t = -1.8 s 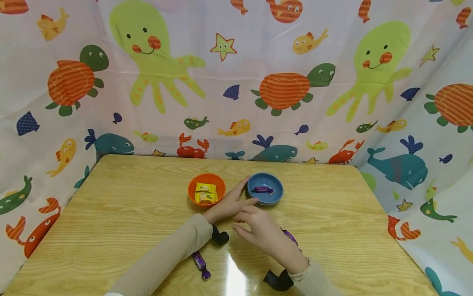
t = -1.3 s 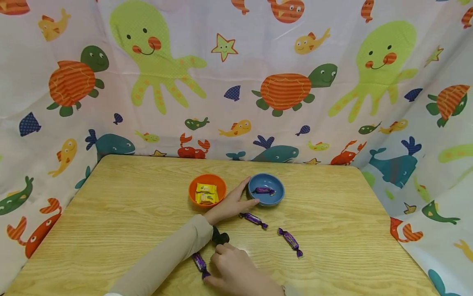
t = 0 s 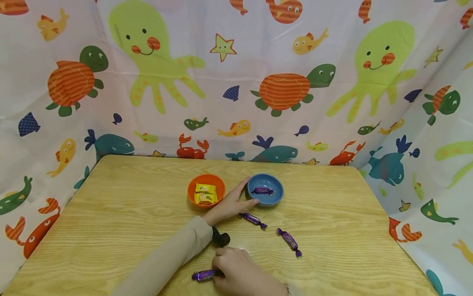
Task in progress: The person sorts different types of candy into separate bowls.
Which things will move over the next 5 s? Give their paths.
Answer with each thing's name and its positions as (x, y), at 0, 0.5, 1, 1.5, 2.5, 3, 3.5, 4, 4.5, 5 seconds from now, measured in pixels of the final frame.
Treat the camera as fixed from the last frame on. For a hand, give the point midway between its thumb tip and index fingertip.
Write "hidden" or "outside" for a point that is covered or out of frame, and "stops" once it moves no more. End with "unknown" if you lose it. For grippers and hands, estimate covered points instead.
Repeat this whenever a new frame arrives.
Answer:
purple wrapped candy: (205, 275) (222, 255) (253, 195) (261, 190) (261, 194) stops
right hand: (218, 275) (233, 255) (262, 200) (270, 191) (268, 192) (274, 185) (264, 198) (259, 223) (256, 223) (263, 221)

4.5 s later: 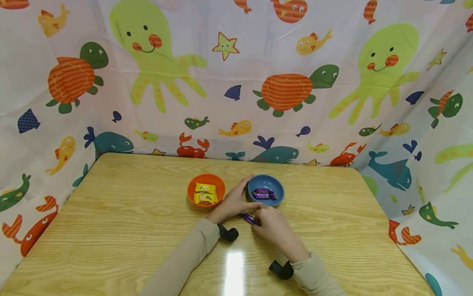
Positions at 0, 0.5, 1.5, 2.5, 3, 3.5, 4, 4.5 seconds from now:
purple wrapped candy: (250, 219) (255, 221) (263, 193) (261, 196) stops
right hand: (256, 224) (263, 223) (270, 194) (267, 199) (268, 199) (279, 202) (289, 231) (290, 242)

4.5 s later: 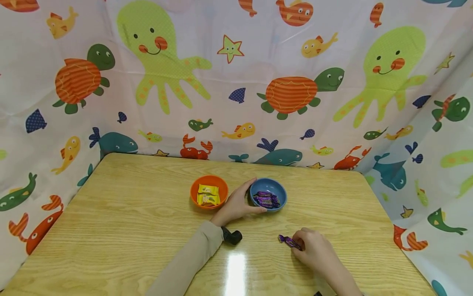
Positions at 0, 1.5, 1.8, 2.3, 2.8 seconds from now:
purple wrapped candy: (291, 242) (265, 195) stops
right hand: (293, 246) (269, 196) (268, 199) (268, 199) (269, 192)

